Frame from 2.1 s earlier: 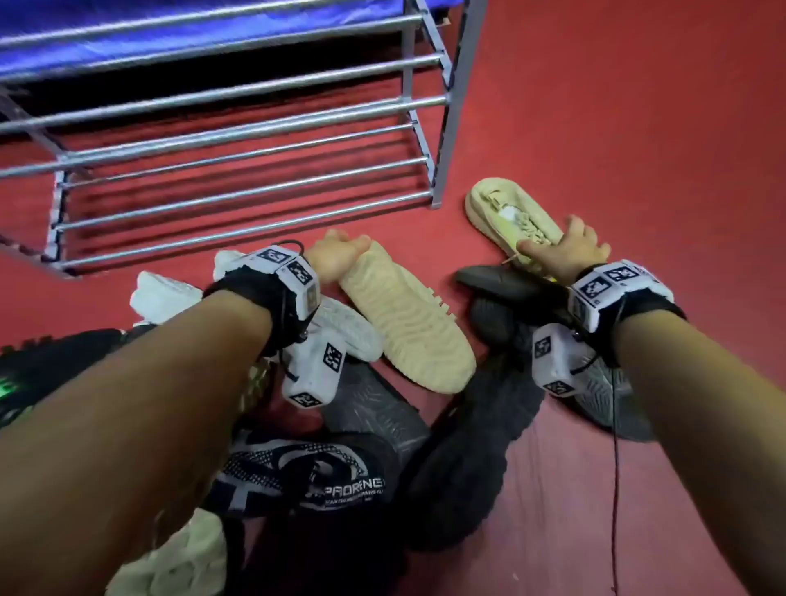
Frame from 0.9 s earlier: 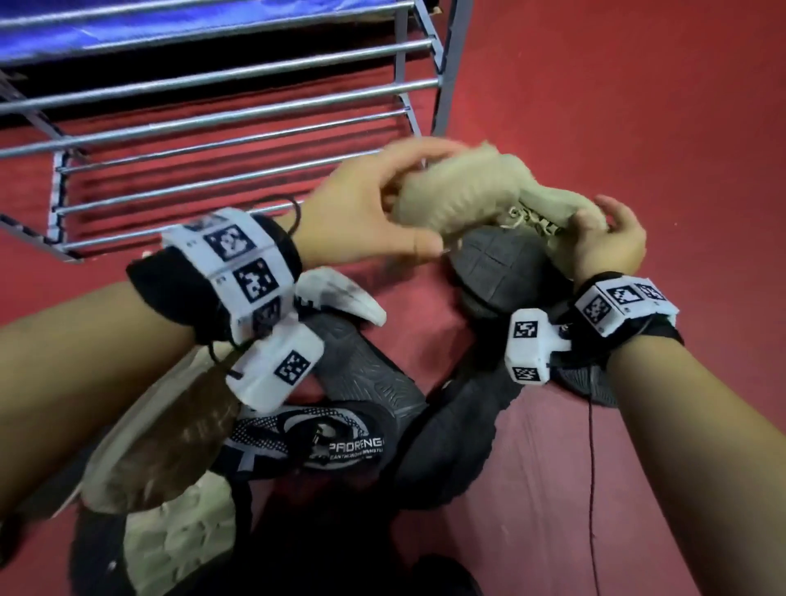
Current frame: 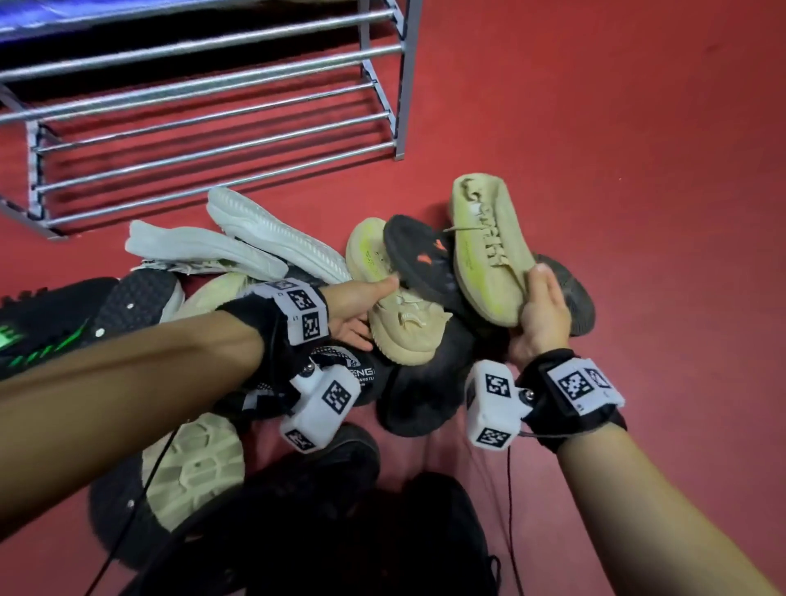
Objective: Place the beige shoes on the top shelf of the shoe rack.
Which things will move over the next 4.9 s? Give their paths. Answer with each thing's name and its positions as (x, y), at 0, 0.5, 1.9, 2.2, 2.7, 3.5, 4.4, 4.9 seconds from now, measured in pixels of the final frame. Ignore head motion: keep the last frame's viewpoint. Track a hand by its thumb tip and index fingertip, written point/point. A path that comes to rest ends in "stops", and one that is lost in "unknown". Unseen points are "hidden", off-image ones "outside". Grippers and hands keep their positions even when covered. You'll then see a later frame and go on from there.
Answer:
beige knit shoe: (393, 295) (371, 265) outside outside outside outside outside outside
beige knit shoe: (490, 249) (479, 246) outside outside outside outside outside outside
white shoe: (276, 234) (276, 234) (276, 234) (276, 234) (276, 234) (276, 234) (276, 234) (258, 220)
left hand: (399, 279)/(386, 306) (374, 281)/(376, 284) outside outside outside outside (55, 176)/(63, 192) (160, 239)/(181, 211)
right hand: (526, 265)/(527, 265) (492, 257)/(507, 258) outside outside outside outside (240, 200)/(270, 197) (269, 233)/(285, 210)

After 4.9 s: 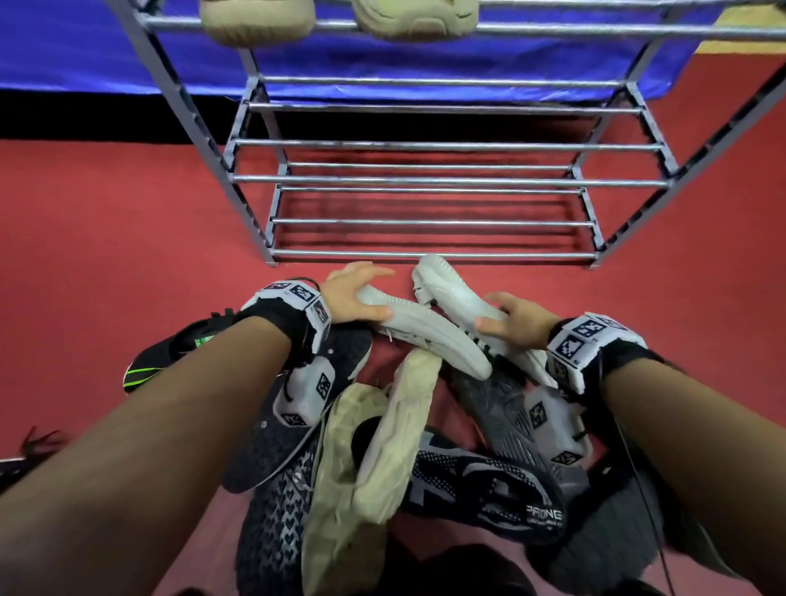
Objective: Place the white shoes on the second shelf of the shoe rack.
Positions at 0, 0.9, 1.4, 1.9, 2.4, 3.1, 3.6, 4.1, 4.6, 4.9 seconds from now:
white shoe: (420, 328) (357, 233) (349, 291) (342, 330) (323, 322) (296, 228) (309, 245) (320, 209) stops
white shoe: (467, 307) (497, 295) (444, 295) (443, 306) (421, 304) (404, 238) (398, 257) (392, 216) (401, 215) (400, 216)
left hand: (395, 311)/(393, 276) (325, 219)/(339, 246) (321, 259)/(333, 302) (367, 358)/(368, 357) (315, 341)/(315, 330) (281, 243)/(289, 237) (326, 296)/(301, 280) (319, 253)/(305, 234) (326, 269)/(305, 257) (323, 266)/(303, 254)
right hand: (473, 322)/(483, 298) (508, 305)/(499, 281) (464, 293)/(442, 280) (461, 295)/(443, 292) (446, 296)/(435, 300) (426, 236)/(417, 229) (389, 300)/(405, 292) (403, 276)/(404, 232) (420, 270)/(412, 232) (423, 276)/(409, 236)

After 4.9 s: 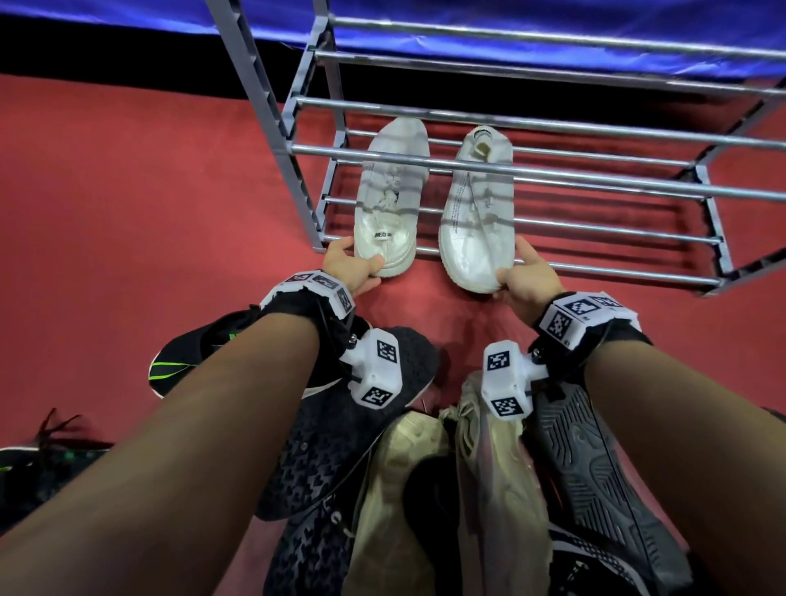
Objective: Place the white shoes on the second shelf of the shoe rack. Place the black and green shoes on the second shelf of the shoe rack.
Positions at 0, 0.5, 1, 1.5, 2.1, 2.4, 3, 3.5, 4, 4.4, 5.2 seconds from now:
black and green shoe: (203, 353) (203, 353) (203, 353) (260, 355) (274, 351) (267, 353) (266, 321) (301, 431) (295, 387) (265, 383) (521, 253)
black and green shoe: (43, 479) (43, 479) (43, 479) (107, 512) (70, 458) (82, 450) (112, 427) (134, 403) (123, 409) (102, 404) (334, 273)
left hand: (381, 260)/(357, 242) (347, 271)/(350, 260) (155, 326)/(160, 322) (37, 427)/(46, 442) (133, 422)/(87, 432) (120, 493)/(93, 487) (113, 464)/(97, 468) (119, 435)/(114, 436) (126, 427)/(101, 429) (96, 419)/(72, 412) (284, 294)/(288, 286)
right hand: (499, 285)/(486, 234) (493, 274)/(491, 250) (296, 328)/(286, 320) (269, 320)/(302, 294) (311, 315)/(332, 304) (311, 316)/(326, 309) (313, 282)/(309, 275) (307, 336)/(298, 324) (342, 340)/(407, 303) (321, 320)/(336, 264) (637, 168)/(635, 116)

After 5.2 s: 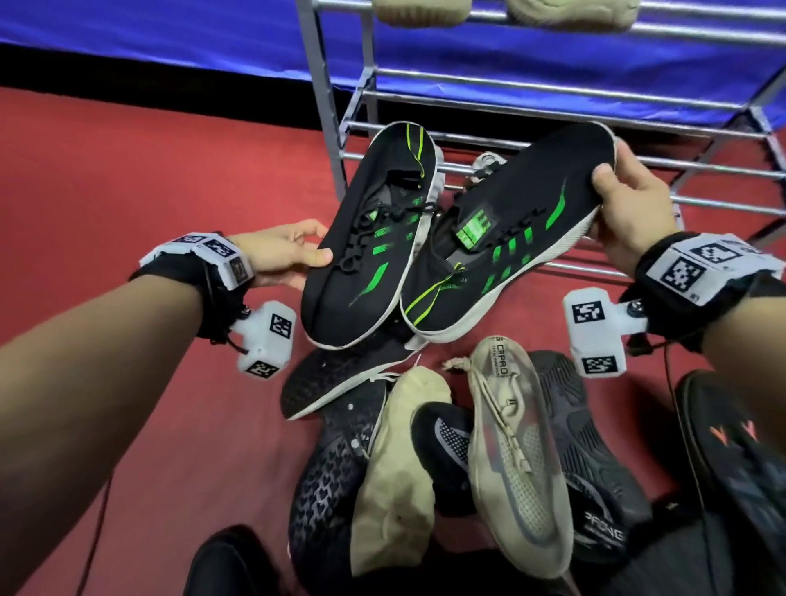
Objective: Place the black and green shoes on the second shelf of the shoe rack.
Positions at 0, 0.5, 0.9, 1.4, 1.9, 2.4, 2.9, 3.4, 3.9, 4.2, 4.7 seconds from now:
black and green shoe: (507, 231) (521, 220) (506, 226) (508, 206) (514, 152) (511, 157) (514, 141) (509, 132) (509, 133) (509, 141) (509, 141)
black and green shoe: (372, 234) (410, 146) (406, 145) (408, 143) (408, 143) (408, 143) (412, 115) (414, 109) (413, 110) (409, 126) (409, 126)
white sneaker with black sole: (348, 371) (348, 371) (348, 371) (348, 371) (348, 371) (348, 371) (348, 371) (348, 371) (348, 371) (348, 371) (380, 346)
left hand: (330, 258)/(334, 249) (371, 153)/(384, 158) (360, 136)/(385, 158) (432, 258)/(449, 252) (492, 200)/(496, 210) (387, 262)/(403, 225) (368, 154)/(385, 143) (379, 151)/(387, 144) (372, 148)/(375, 147) (370, 216)/(380, 239) (407, 354)/(379, 318)
right hand: (591, 173)/(589, 138) (609, 169)/(609, 135) (590, 170)/(586, 141) (593, 147)/(573, 147) (539, 161)/(523, 167) (523, 182)/(516, 170) (545, 145)/(538, 139) (541, 145)/(544, 141) (539, 149)/(535, 157) (543, 223)/(561, 213) (441, 336)/(450, 340)

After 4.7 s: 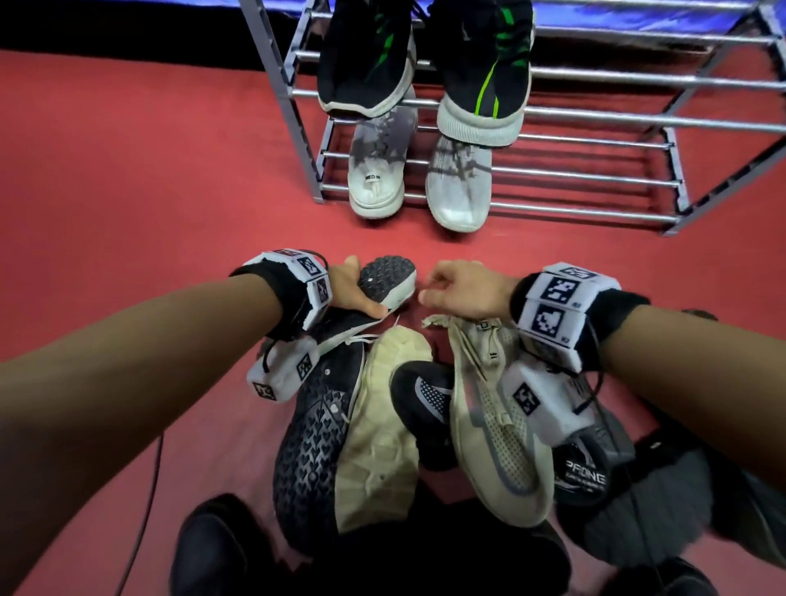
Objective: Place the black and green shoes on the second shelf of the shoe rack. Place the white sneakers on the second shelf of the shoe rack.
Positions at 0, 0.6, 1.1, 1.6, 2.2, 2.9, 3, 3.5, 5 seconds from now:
white sneaker with black sole: (356, 307) (217, 292) (170, 230) (204, 272) (189, 251) (189, 251) (189, 251) (225, 251) (398, 263)
white sneaker with black sole: (314, 442) (306, 431) (311, 426) (274, 405) (274, 224) (365, 268) (384, 269) (388, 255) (519, 285)
left hand: (385, 314)/(355, 278) (260, 252)/(228, 253) (204, 268)/(148, 246) (206, 315)/(199, 333) (251, 211)/(269, 250) (401, 308)/(404, 278) (377, 288)/(396, 289) (261, 276)/(193, 266) (392, 296)/(380, 276)
right hand: (416, 293)/(429, 296) (314, 349)/(321, 341) (306, 348)/(335, 340) (287, 325)/(279, 315) (377, 150)/(357, 144) (390, 216)/(381, 230) (406, 222)/(396, 229) (418, 212)/(407, 225) (535, 232)/(502, 246)

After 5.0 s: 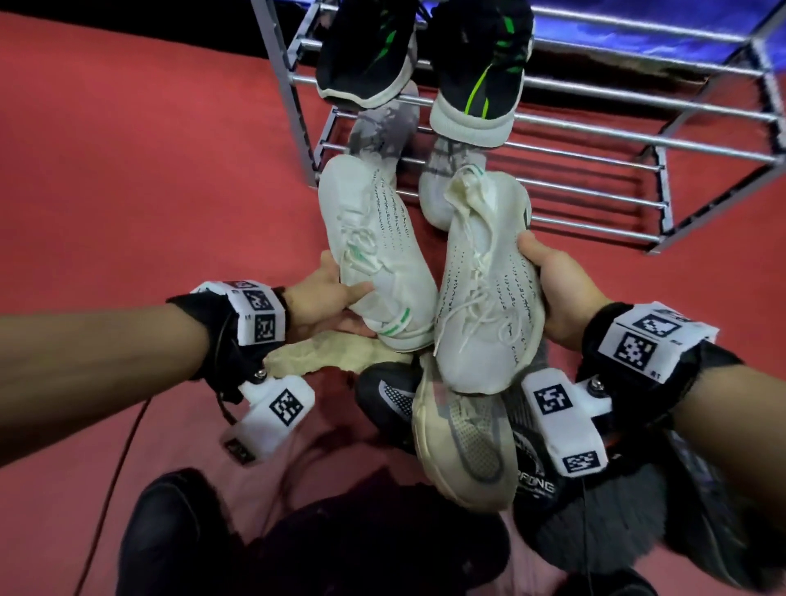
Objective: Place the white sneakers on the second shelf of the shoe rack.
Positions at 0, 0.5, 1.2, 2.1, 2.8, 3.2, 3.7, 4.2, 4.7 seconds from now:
white sneaker with black sole: (376, 251) (472, 243) (539, 213) (538, 207) (544, 176) (550, 147) (546, 165) stops
white sneaker with black sole: (489, 280) (557, 278) (643, 236) (633, 234) (619, 197) (641, 186) (641, 183) stops
left hand: (371, 286)/(362, 267) (439, 266)/(431, 241) (514, 236)/(497, 221) (514, 255)/(497, 238) (530, 236)/(517, 229) (522, 212)/(521, 206) (531, 210)/(524, 212) (525, 213)/(511, 214) (534, 215)/(516, 218)
right hand: (514, 235)/(482, 246) (584, 234)/(548, 246) (669, 224)/(645, 228) (633, 279)/(620, 260) (625, 224)/(613, 230) (630, 266)/(642, 216) (635, 255)/(641, 218) (632, 238)/(651, 218) (638, 251)/(671, 222)

